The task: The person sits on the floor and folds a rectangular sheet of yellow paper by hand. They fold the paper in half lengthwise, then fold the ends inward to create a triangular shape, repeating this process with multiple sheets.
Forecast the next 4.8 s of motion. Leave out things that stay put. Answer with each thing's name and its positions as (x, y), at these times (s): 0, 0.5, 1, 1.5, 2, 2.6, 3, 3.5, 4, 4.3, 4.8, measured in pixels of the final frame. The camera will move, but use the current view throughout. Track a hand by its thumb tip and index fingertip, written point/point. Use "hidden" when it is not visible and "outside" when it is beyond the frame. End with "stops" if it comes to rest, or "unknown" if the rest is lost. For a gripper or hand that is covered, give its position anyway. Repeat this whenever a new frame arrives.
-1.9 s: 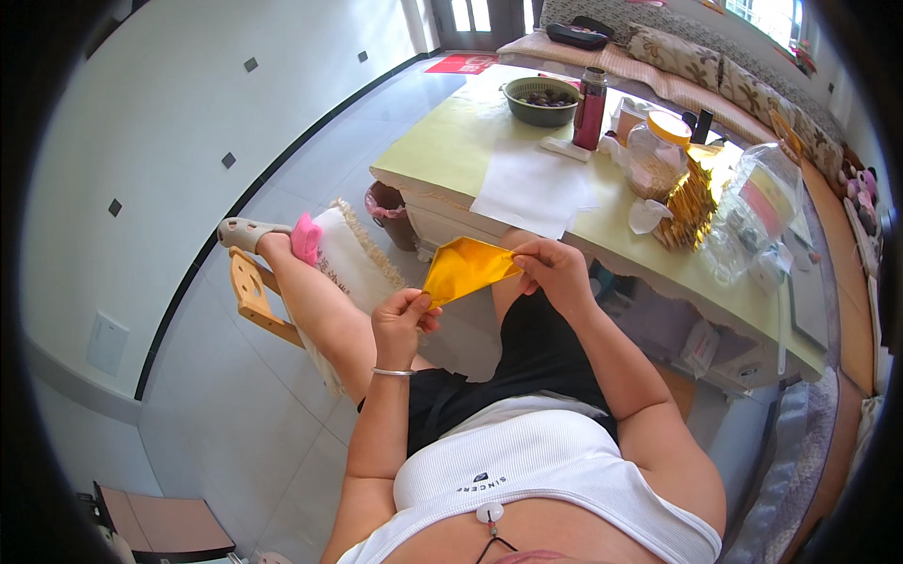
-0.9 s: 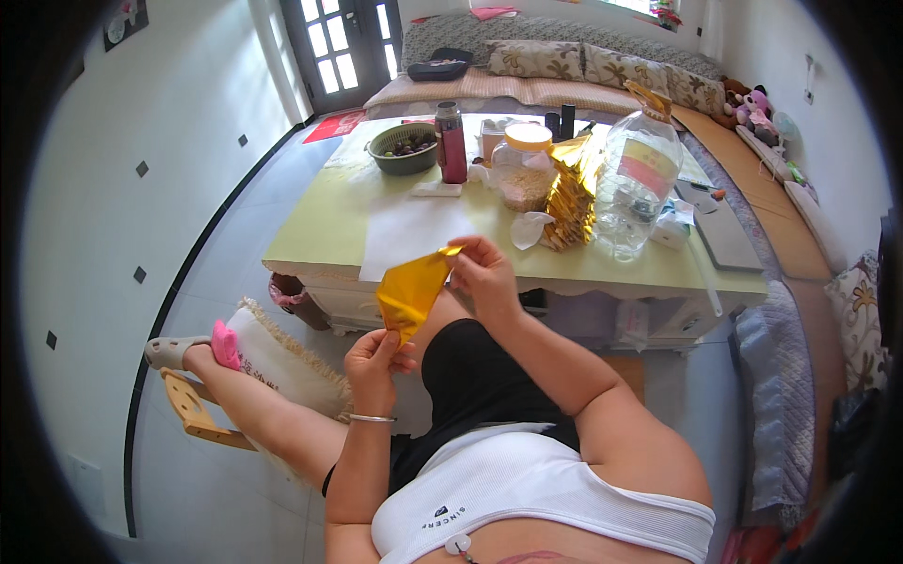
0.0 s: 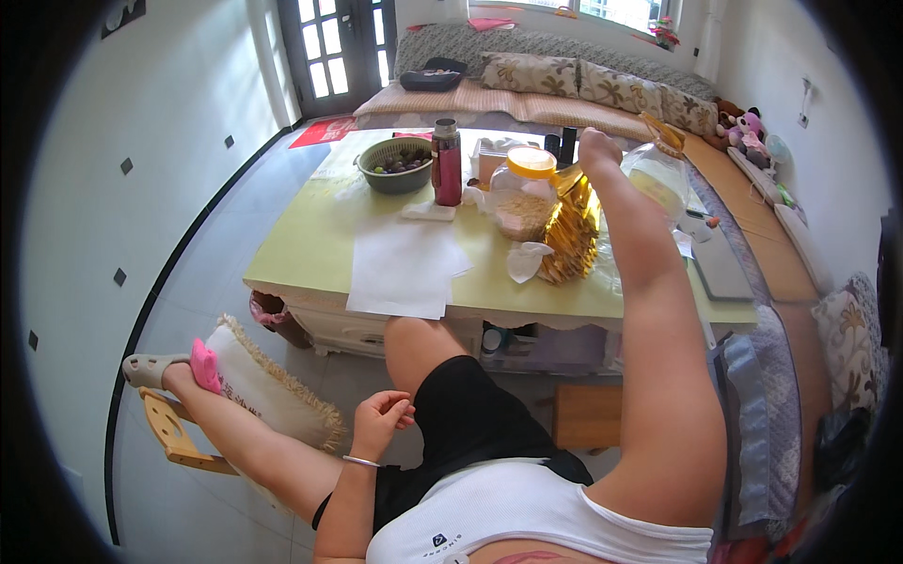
gold foil sheet with white back: (402, 271) (402, 271) (407, 269) (417, 295) stops
left hand: (404, 400)/(408, 395) (357, 344)/(352, 327) (370, 310)/(373, 302) (384, 297)/(380, 284) (376, 283)/(360, 267) (375, 276)/(368, 256) (410, 301)/(410, 272) (421, 318)/(416, 279) (395, 311)/(379, 280) (368, 276)/(362, 256) (369, 270)/(368, 264)
right hand: (587, 141)/(587, 143) (495, 198)/(500, 192) (449, 317)/(431, 300) (457, 264)/(457, 277) (444, 249)/(451, 253) (445, 253)/(454, 254) (445, 252)/(454, 254) (441, 256)/(447, 237) (449, 302)/(451, 265) (445, 269)/(443, 255) (449, 263)/(448, 254)

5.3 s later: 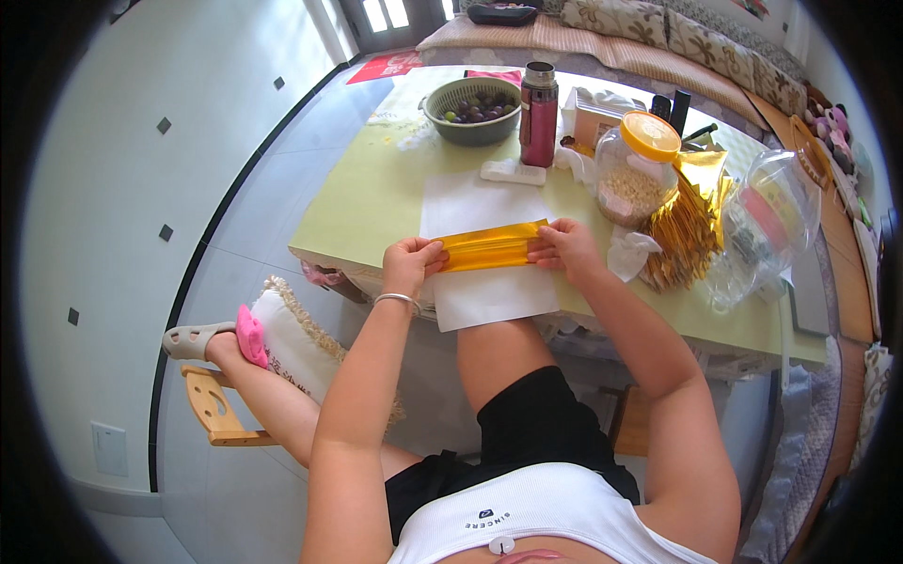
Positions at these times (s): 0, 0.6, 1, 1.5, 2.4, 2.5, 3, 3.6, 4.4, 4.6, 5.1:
left hand: (437, 241)/(435, 244) (439, 248)/(437, 252) (445, 263)/(436, 270) (450, 266)/(438, 273) (467, 269)/(481, 249) (472, 272)/(496, 258) (496, 302)/(487, 253) (474, 277)/(453, 260) (483, 260)/(494, 242) (504, 322)/(507, 297) (474, 283)/(468, 280)
right hand: (540, 227)/(539, 233) (542, 230)/(544, 237) (546, 244)/(550, 249) (547, 249)/(554, 253) (549, 252)/(555, 241) (540, 255)/(543, 232) (503, 312)/(504, 258) (537, 290)/(534, 270) (550, 313)/(534, 287) (536, 304)/(532, 292) (528, 272)/(530, 269)

